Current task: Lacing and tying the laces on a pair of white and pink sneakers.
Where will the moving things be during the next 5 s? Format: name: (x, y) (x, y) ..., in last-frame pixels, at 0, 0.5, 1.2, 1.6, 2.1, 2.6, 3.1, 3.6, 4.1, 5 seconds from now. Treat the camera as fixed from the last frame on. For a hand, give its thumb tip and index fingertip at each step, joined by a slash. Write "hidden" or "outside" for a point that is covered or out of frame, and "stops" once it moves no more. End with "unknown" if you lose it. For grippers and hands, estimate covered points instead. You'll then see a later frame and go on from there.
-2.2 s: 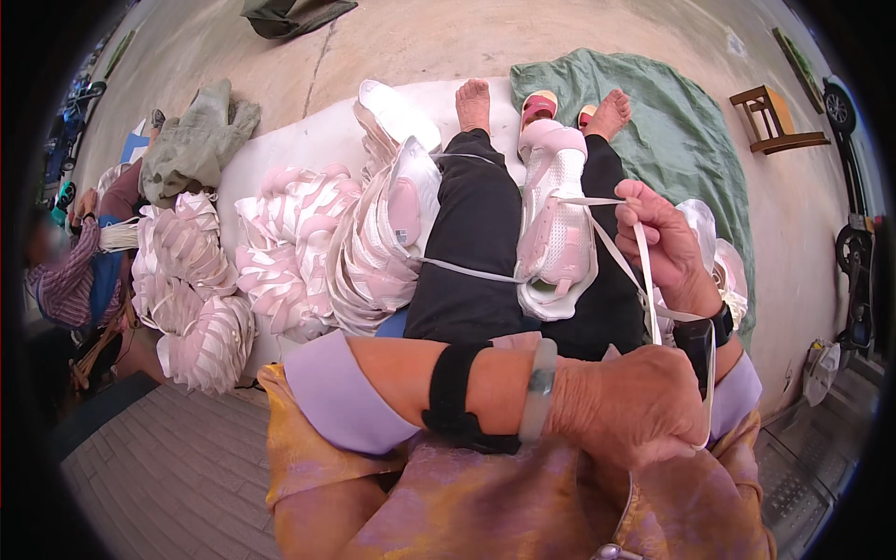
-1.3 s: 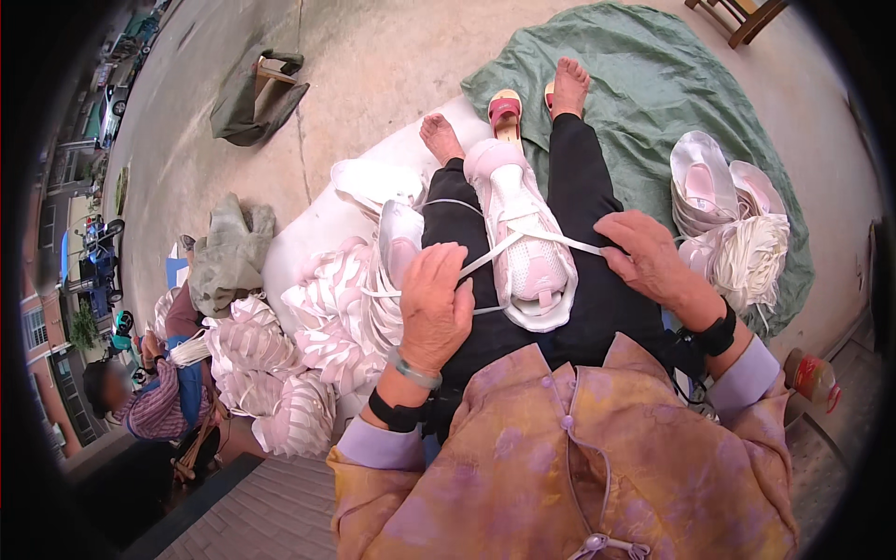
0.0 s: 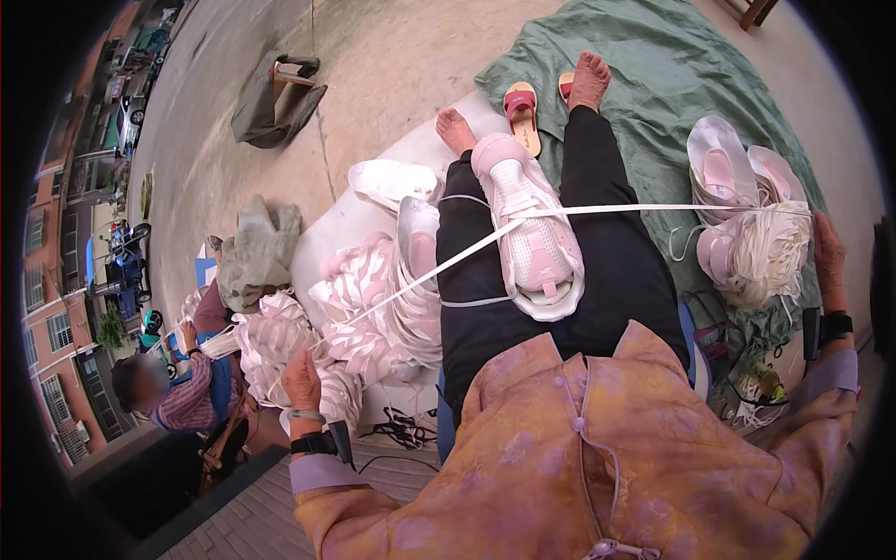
white and pink sneaker upper: (532, 228) (532, 228) (532, 228) (532, 228) (532, 228) (532, 228) (481, 263) stops
white flat shoelace: (526, 216) (445, 259) (459, 246) (458, 247) (457, 248) (457, 247) (457, 248) (454, 247) (444, 247) (463, 250)
left hand: (286, 440)/(284, 436) (317, 401)/(327, 411) (415, 251)/(425, 260) (415, 274)/(425, 280) (425, 286)/(434, 283) (418, 263)/(418, 269) (428, 256)/(423, 261) (455, 274)/(426, 257) (447, 280)/(440, 260) (432, 262)/(414, 259)
right hand: (483, 116)/(478, 107) (629, 201)/(626, 210) (484, 227)/(481, 228) (484, 228)/(482, 228) (485, 233)/(487, 231) (481, 238)/(490, 234) (487, 239)/(492, 229) (481, 261)/(476, 253) (455, 267)/(450, 259) (637, 252)/(634, 242)

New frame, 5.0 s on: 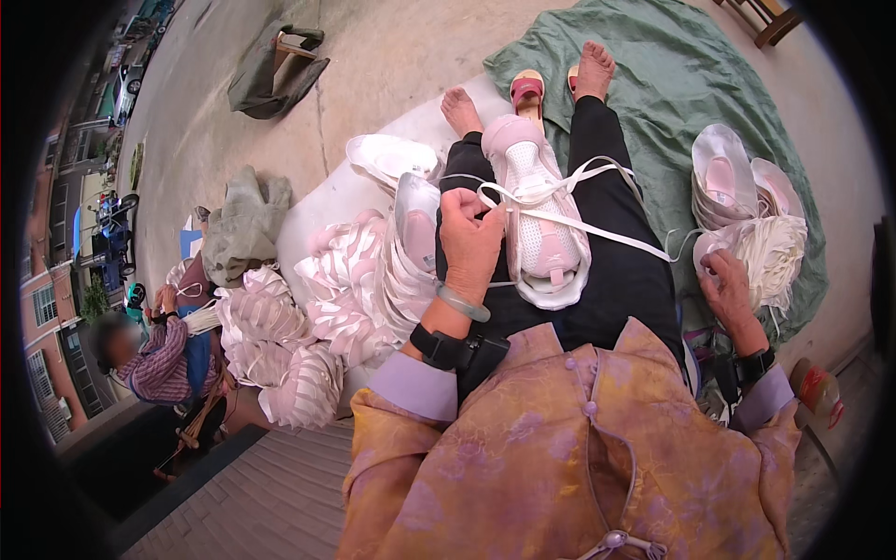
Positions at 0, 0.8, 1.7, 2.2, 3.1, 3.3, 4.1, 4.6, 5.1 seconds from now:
white flat shoelace: (535, 203) (534, 204) (550, 184) (553, 179) (537, 208) (536, 208) (544, 208) (537, 209) (536, 209)
left hand: (499, 206)/(478, 196) (516, 226)/(511, 232) (539, 213)/(539, 203) (550, 210)/(545, 197) (372, 315)/(365, 308) (426, 260)/(421, 250) (528, 232)/(530, 205) (505, 234)/(509, 208) (412, 317)/(411, 289)
right hand: (705, 277)/(707, 266) (592, 241)/(591, 230) (554, 240)/(562, 204) (563, 220)/(561, 204) (563, 197)/(577, 174) (561, 173)/(568, 165) (558, 193)/(563, 198) (546, 190)/(563, 191) (559, 195)/(565, 193)

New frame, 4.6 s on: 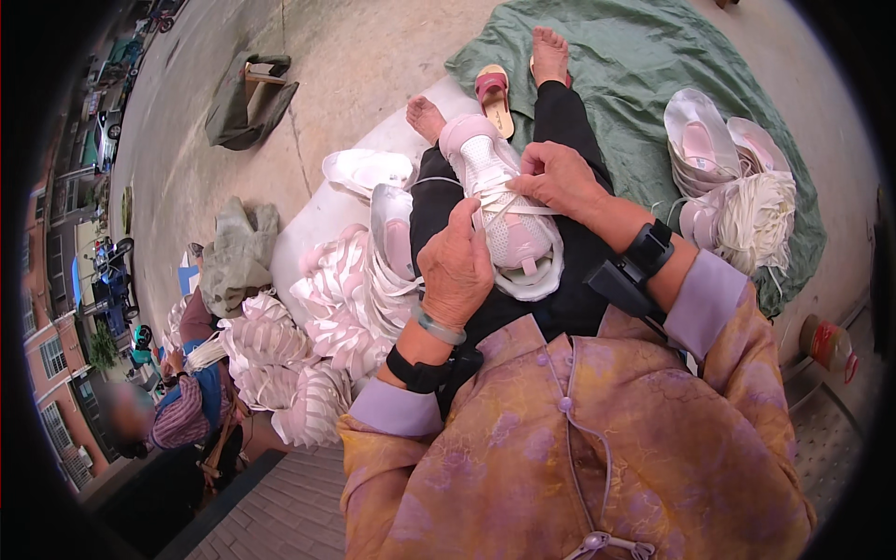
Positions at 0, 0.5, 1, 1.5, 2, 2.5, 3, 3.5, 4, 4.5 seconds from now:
white flat shoelace: (505, 200) (504, 200) (508, 202) (549, 274) (531, 275) (496, 209) (509, 200) stops
left hand: (475, 229)/(475, 203) (397, 321)/(391, 295) (422, 310)/(421, 295) (557, 378)/(542, 366) (531, 376)/(532, 358) (344, 337)/(341, 342) (269, 364)/(269, 366) (412, 291)/(419, 304) (452, 194)/(467, 209) (454, 224)/(453, 224)
right hand: (514, 180)/(532, 179) (526, 183)/(533, 181) (568, 199)/(568, 195) (529, 219)/(527, 203) (495, 208)/(492, 197) (708, 192)/(701, 191) (794, 190)/(793, 179) (645, 218)/(647, 242) (540, 178)/(541, 187) (549, 181)/(548, 186)

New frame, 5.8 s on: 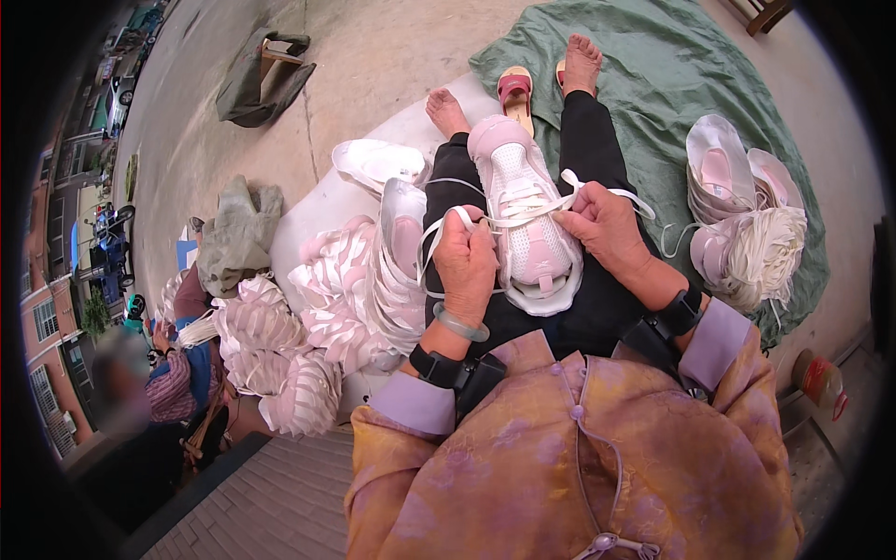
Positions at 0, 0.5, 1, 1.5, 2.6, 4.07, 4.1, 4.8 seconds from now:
white flat shoelace: (526, 211) (527, 210) (508, 215) (514, 216) (541, 208) (535, 207) (535, 206) (534, 199)
left hand: (483, 226)/(484, 218) (496, 222)/(487, 217) (517, 260)/(493, 223) (506, 258)/(499, 230) (524, 248)/(523, 238) (528, 241)/(530, 233) (529, 241)/(531, 233) (525, 234)/(523, 228)
right hand: (561, 216)/(578, 214) (560, 226)/(573, 229) (523, 246)/(528, 241) (549, 243)/(549, 239) (557, 260)/(560, 240) (567, 240)/(556, 222) (568, 239)/(557, 222) (556, 234)/(557, 225)

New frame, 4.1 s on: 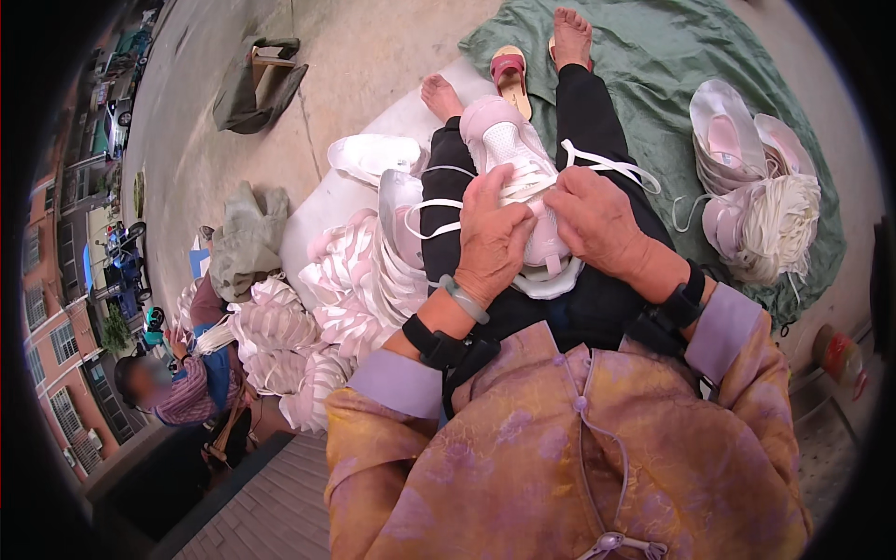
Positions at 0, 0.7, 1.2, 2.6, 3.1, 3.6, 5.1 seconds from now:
white flat shoelace: (531, 186) (529, 179) (527, 192) (535, 200) (546, 184) (558, 176) (527, 198)
left hand: (527, 223)/(529, 215) (523, 216)/(521, 210) (496, 209)/(486, 196) (479, 223)/(480, 206) (530, 212)/(528, 201) (538, 216)/(534, 199) (495, 236)/(490, 225)
right hand: (567, 219)/(554, 201) (555, 214)/(555, 204) (643, 214)/(644, 201) (738, 238)/(735, 209) (555, 242)/(552, 192) (553, 232)/(557, 206) (569, 197)/(562, 188)

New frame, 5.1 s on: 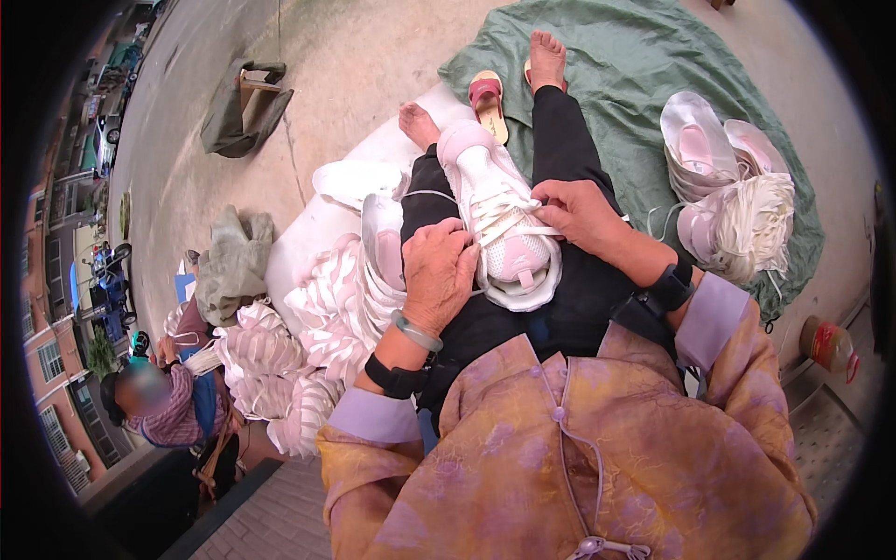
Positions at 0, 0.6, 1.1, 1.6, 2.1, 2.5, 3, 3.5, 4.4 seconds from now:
white flat shoelace: (504, 214) (500, 214) (500, 212) (500, 219) (501, 222) (476, 256) (515, 213) (525, 212) (529, 197)
left hand: (474, 251)/(469, 240) (481, 246)/(472, 245) (487, 244)/(477, 244) (472, 267)/(468, 269) (447, 312)/(446, 311) (457, 270)/(459, 248) (459, 253)/(466, 254) (492, 248)/(490, 234) (520, 210)/(518, 217)
right hand: (543, 211)/(537, 203) (525, 197)/(530, 185) (523, 180)/(513, 175) (519, 193)/(511, 184) (529, 186)/(518, 181) (467, 233)/(461, 251) (787, 64)/(750, 24) (799, 45)/(773, 18) (536, 187)/(533, 190)

